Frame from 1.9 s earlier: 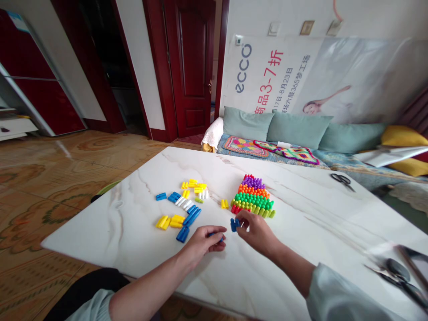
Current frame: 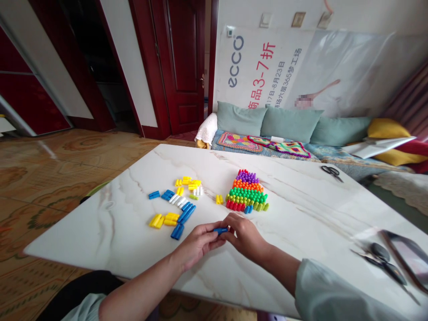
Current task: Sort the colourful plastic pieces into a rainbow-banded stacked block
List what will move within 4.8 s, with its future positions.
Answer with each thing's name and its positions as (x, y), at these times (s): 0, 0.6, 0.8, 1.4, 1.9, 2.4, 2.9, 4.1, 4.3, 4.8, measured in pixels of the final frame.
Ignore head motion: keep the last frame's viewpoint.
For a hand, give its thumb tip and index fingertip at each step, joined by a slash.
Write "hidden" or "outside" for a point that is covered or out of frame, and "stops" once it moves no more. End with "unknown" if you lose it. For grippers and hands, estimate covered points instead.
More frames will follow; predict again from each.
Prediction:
blue plastic peg piece: (221, 230) (263, 214) (260, 213) (257, 209) (253, 215) (253, 215) (249, 220) (257, 219) (257, 215) (256, 211)
small blue plastic peg piece: (177, 231) (179, 228) (177, 231) (201, 232) (217, 238) (219, 241) (220, 242) (217, 231) (216, 232) (214, 214)
left hand: (221, 232)/(227, 224) (180, 233)/(184, 224) (171, 240)/(174, 229) (201, 239)/(205, 229) (215, 246)/(219, 240) (217, 246)/(220, 239) (218, 247)/(221, 241) (220, 252)/(226, 237) (214, 242)/(222, 242) (206, 233)/(217, 238)
right hand: (225, 233)/(222, 231) (263, 216)/(260, 215) (262, 216)/(258, 213) (248, 223)/(246, 220) (220, 244)/(217, 237) (254, 218)/(253, 212) (251, 233)/(251, 222) (262, 217)/(259, 219) (263, 214)/(260, 213) (257, 219)/(254, 218)

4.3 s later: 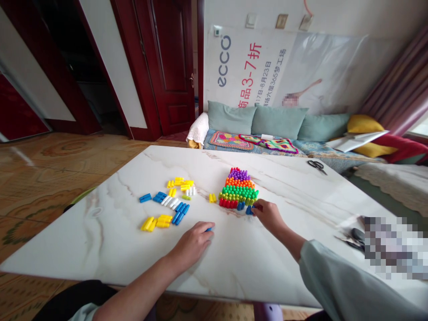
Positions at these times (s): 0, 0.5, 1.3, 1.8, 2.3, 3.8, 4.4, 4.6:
small blue plastic peg piece: (209, 230) (207, 213) (204, 193) (199, 169) (187, 164) (174, 162) stops
blue plastic peg piece: (183, 208) (183, 208) (182, 208) (194, 212) (204, 218) (215, 220) (257, 212) (256, 209)
blue plastic peg piece: (178, 218) (178, 218) hidden hidden hidden (209, 222) (189, 225) (190, 225)
left hand: (208, 240)/(217, 240) (200, 233)/(211, 236) (184, 207)/(187, 202) (196, 226)/(200, 219) (201, 226)/(207, 215) (214, 224)/(214, 222) (191, 208)/(196, 212) (191, 210)/(197, 213)
right hand: (255, 209)/(252, 209) (249, 215)/(247, 214) (243, 220)/(242, 223) (241, 223)/(239, 225) (235, 227)/(232, 227) (218, 221)/(218, 218) (264, 212)/(261, 209) (263, 209)/(260, 205)

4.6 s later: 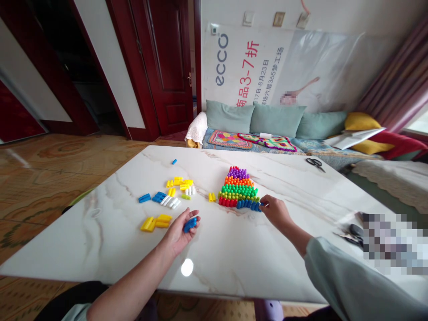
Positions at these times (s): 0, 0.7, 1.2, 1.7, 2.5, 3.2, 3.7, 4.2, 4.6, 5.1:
blue plastic peg piece: (190, 224) (202, 224) (209, 227) (219, 217) (233, 209) stops
blue plastic peg piece: (144, 198) (144, 198) (144, 198) (144, 198) (144, 198) (144, 198) (160, 202) (175, 206) (177, 210) (210, 237)
blue plastic peg piece: (158, 197) (158, 197) (158, 197) (158, 197) (158, 197) (163, 196) (185, 202) stops
white plastic peg pieces: (171, 202) (171, 202) (171, 202) (171, 202) (171, 202) (173, 204) (191, 212) stops
left hand: (191, 209)/(197, 212) (198, 209)/(206, 209) (208, 222)/(211, 210) (213, 227)/(217, 222) (211, 226)/(213, 223) (175, 198)/(170, 188) (173, 195)/(172, 189) (173, 199)/(179, 195) (177, 214)/(180, 205) (215, 233)/(212, 229)
right hand: (263, 206)/(259, 203) (255, 203)/(252, 201) (212, 235)/(209, 226) (225, 220)/(218, 217) (234, 225)/(230, 219) (232, 230)/(226, 221) (231, 233)/(226, 225) (231, 234)/(226, 225) (230, 234)/(226, 227) (210, 241)/(203, 231)

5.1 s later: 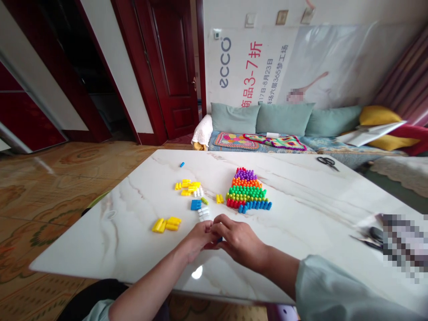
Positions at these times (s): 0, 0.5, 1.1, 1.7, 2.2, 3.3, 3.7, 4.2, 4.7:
blue plastic peg piece: (219, 239) (227, 226) (233, 216) (235, 208) stops
blue plastic peg piece: (196, 204) (196, 204) (196, 204) (196, 204) (194, 200) (227, 222) (259, 213) (252, 210) (251, 210)
white plastic peg pieces: (204, 214) (204, 214) (204, 214) (204, 214) (201, 205) (203, 209) stops
left hand: (224, 235)/(221, 231) (223, 227)/(222, 225) (216, 222)/(213, 216) (217, 224)/(215, 220) (190, 212)/(204, 199) (222, 224)/(225, 221) (224, 227)/(224, 227) (224, 228)/(223, 228) (208, 215)/(212, 205)
right hand: (219, 242)/(212, 233) (229, 226)/(223, 226) (238, 220)/(234, 220) (233, 232)/(228, 221) (233, 234)/(228, 227) (227, 227)/(226, 224) (262, 215)/(256, 212) (259, 213)/(260, 215) (253, 224)/(251, 221)

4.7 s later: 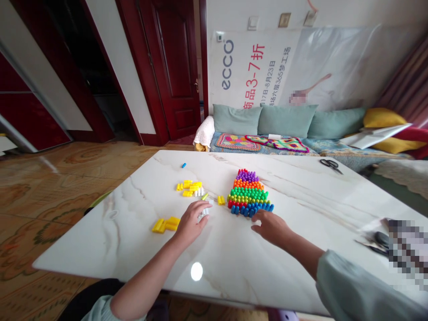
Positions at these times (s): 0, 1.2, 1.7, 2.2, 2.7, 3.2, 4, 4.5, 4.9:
white plastic peg pieces: (205, 210) (215, 212) stops
small yellow plastic peg piece: (221, 200) (221, 200) (221, 200) (221, 200) (221, 200) (231, 196) (250, 188) (274, 215) (268, 213)
yellow plastic peg piece: (159, 226) (159, 226) (159, 226) (159, 226) (202, 229) stops
bunch of yellow plastic peg pieces: (189, 187) (189, 187) (196, 186) (181, 203) (195, 211) stops
left hand: (210, 216)/(213, 207) (187, 198)/(184, 188) (202, 186)/(200, 183) (185, 200)/(183, 198) (196, 205)/(194, 203) (188, 212)/(186, 203) stops
right hand: (255, 226)/(253, 223) (253, 235)/(249, 229) (251, 244)/(250, 240) (249, 248)/(246, 239) (238, 244)/(236, 237) (222, 202)/(216, 199) (245, 192)/(242, 188) (276, 218)/(270, 214) (270, 214)/(264, 211)

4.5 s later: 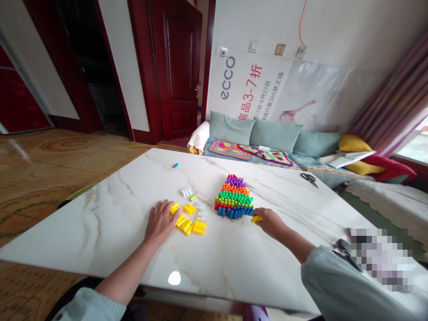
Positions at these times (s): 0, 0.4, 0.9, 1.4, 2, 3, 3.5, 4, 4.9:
small yellow plastic peg piece: (256, 218) (251, 216) (248, 217) (246, 214) stops
yellow plastic peg piece: (199, 227) (199, 227) (199, 227) (199, 227) (202, 231) (227, 231) (220, 220) (218, 213) (218, 214)
yellow plastic peg piece: (186, 226) (186, 226) (186, 226) (186, 226) (186, 226) (186, 226) (186, 226) (186, 226) (193, 241)
right hand: (257, 222)/(252, 218) (253, 218)/(248, 215) (254, 224)/(254, 227) (245, 224)/(244, 225) (201, 243)/(197, 229) (234, 233)/(230, 231) (225, 224)/(226, 223) (220, 234)/(217, 224) (196, 248)/(189, 235)

